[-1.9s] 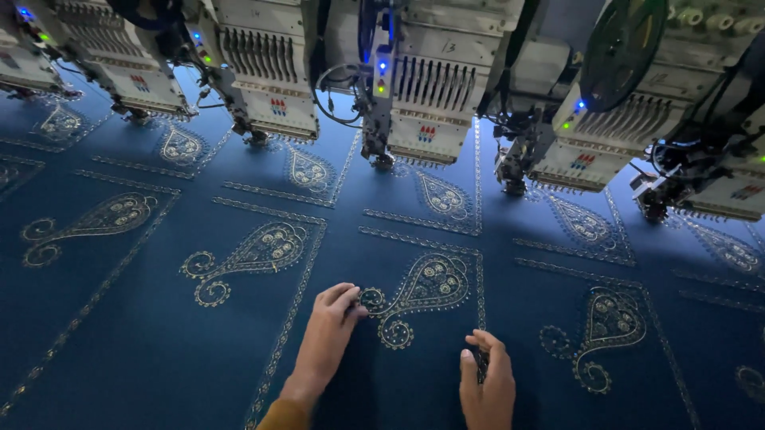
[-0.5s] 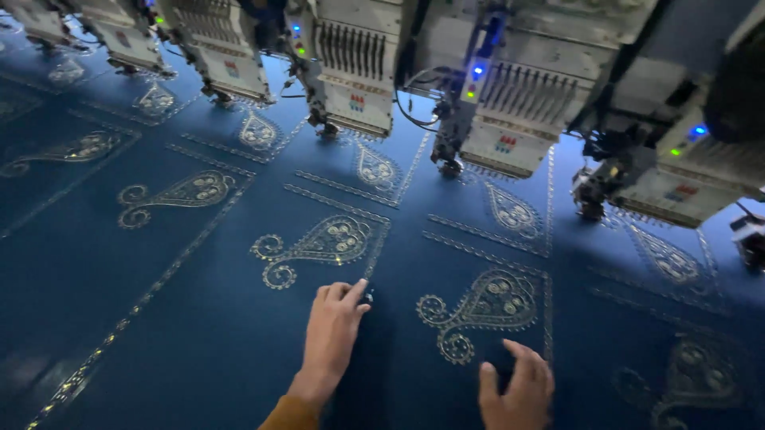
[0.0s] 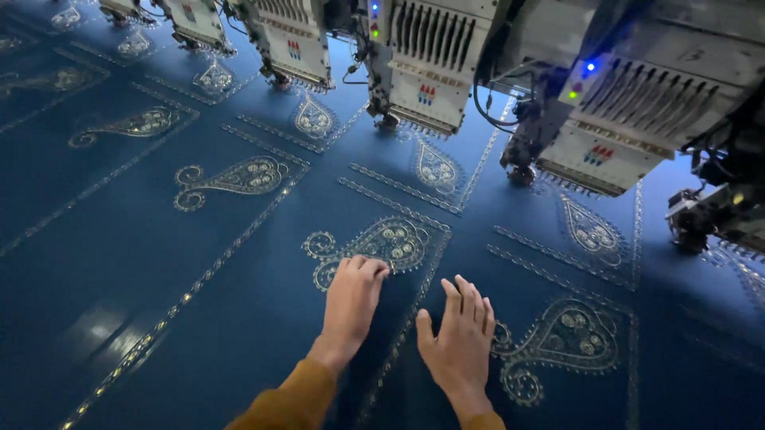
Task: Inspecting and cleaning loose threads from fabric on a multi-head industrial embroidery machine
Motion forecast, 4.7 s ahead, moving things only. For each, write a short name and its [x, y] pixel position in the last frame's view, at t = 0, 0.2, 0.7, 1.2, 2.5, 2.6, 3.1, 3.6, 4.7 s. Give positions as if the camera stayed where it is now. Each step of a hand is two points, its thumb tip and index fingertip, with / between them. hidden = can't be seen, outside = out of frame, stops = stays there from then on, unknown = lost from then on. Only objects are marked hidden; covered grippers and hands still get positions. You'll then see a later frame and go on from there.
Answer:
left hand: [383, 266]/[385, 267] [384, 248]/[382, 249] [384, 243]/[388, 241] [378, 249]/[393, 244] [392, 262]/[390, 266] [390, 261]/[391, 266] [351, 238]/[366, 232] [380, 234]/[389, 231] [405, 238]/[413, 233]

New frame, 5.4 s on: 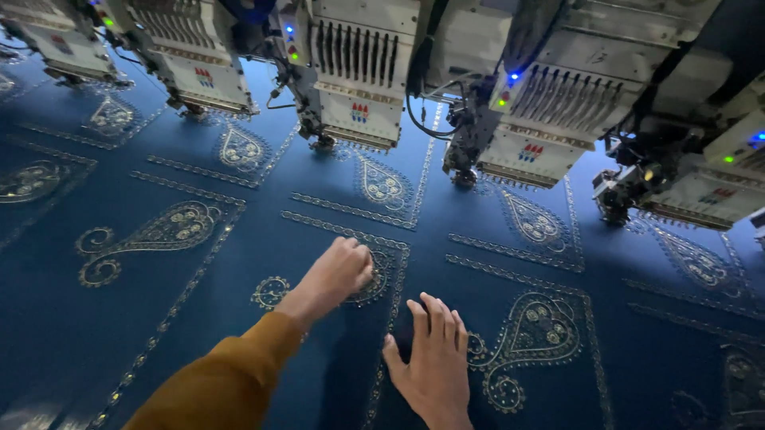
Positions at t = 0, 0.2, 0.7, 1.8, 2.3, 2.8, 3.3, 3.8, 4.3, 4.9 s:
left hand: [365, 272]/[368, 273] [365, 269]/[372, 264] [387, 268]/[368, 275] [403, 265]/[405, 261] [409, 253]/[420, 256] [399, 259]/[404, 263] [369, 264]/[368, 257] [367, 261]/[372, 263] [318, 296]/[320, 288] [294, 311]/[295, 306]
right hand: [390, 337]/[410, 306] [390, 336]/[411, 306] [390, 334]/[412, 304] [392, 334]/[412, 305] [393, 335]/[414, 305] [391, 336]/[414, 306] [388, 334]/[412, 302] [388, 328]/[412, 299] [387, 327]/[410, 298] [363, 267]/[363, 273]

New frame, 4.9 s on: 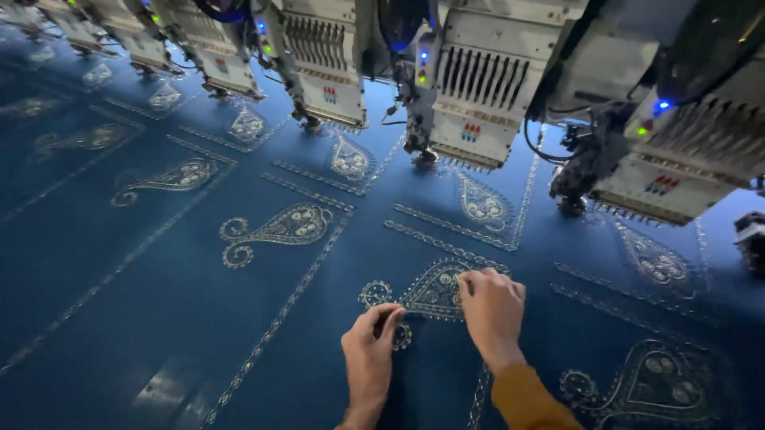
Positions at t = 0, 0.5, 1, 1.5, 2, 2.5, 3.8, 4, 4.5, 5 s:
left hand: [404, 316]/[404, 311] [396, 314]/[399, 311] [386, 311]/[391, 307] [353, 302]/[364, 294] [366, 291]/[368, 289] [352, 302]/[363, 294] [426, 276]/[435, 270] [430, 292]/[435, 280] [444, 374]/[447, 357] outside/[441, 402]
right hand: [466, 284]/[466, 289] [446, 286]/[463, 301] [413, 352]/[410, 349] [409, 348]/[409, 354] [406, 347]/[409, 352] [405, 347]/[409, 352] [473, 328]/[480, 319] [474, 328]/[481, 319] [505, 345]/[501, 330] [516, 401]/[519, 378]

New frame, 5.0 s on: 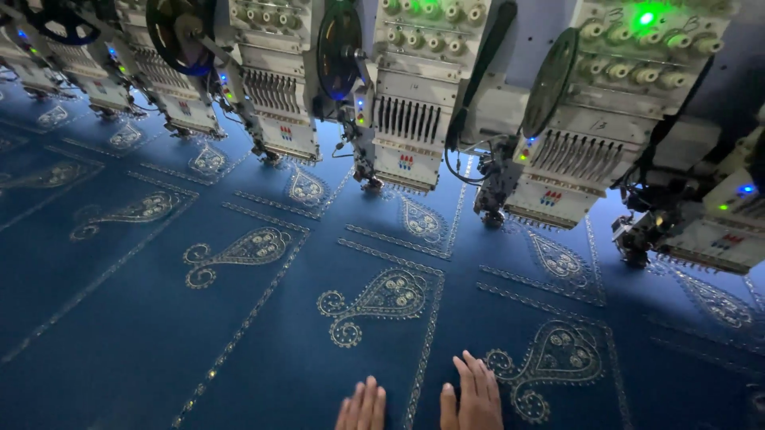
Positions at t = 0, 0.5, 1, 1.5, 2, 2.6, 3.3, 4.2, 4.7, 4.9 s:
small gold sequin thread scrap: hidden hidden [345, 381] [369, 378] hidden hidden hidden hidden hidden hidden
left hand: [399, 411]/[386, 384] [452, 361]/[426, 315] [394, 395]/[381, 364] [356, 386]/[352, 370] [365, 387]/[370, 385] [379, 399]/[390, 395] [458, 367]/[462, 355] [494, 308]/[493, 302] [497, 292]/[498, 285] [497, 292]/[499, 286]
right hand: [449, 376]/[453, 359] [450, 378]/[456, 355] [448, 377]/[456, 355] [449, 377]/[459, 355] [446, 374]/[459, 353] [440, 377]/[457, 355] [482, 393]/[501, 356] [491, 374]/[519, 352] unknown

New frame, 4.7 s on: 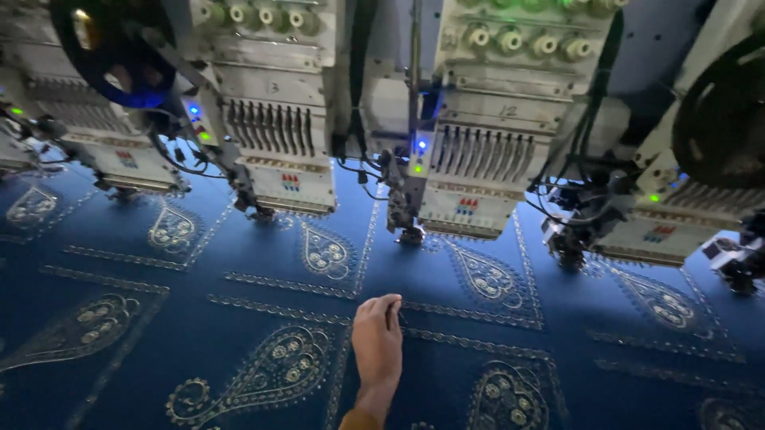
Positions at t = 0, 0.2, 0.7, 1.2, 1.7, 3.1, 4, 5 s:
left hand: [395, 303]/[397, 294] [394, 304]/[397, 295] [388, 326]/[395, 317] [390, 384]/[397, 371] outside outside outside outside

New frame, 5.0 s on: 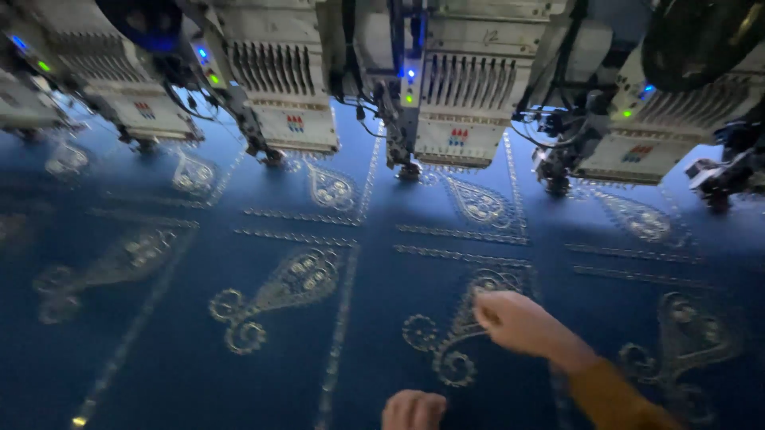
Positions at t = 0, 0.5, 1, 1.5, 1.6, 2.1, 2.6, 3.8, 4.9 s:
left hand: [452, 398]/[443, 404] [441, 401]/[443, 398] [428, 341]/[435, 340] [428, 342]/[434, 337] [428, 342]/[434, 337] [431, 340]/[434, 335] [429, 339]/[431, 335] [427, 337]/[432, 333] [424, 271]/[430, 276]
right hand: [493, 317]/[488, 324] [494, 308]/[485, 300] [495, 298]/[490, 302] [509, 317]/[483, 302] [505, 311]/[485, 304] [474, 313]/[482, 319] [481, 308]/[480, 311] [496, 308]/[480, 306] [475, 249]/[500, 229]

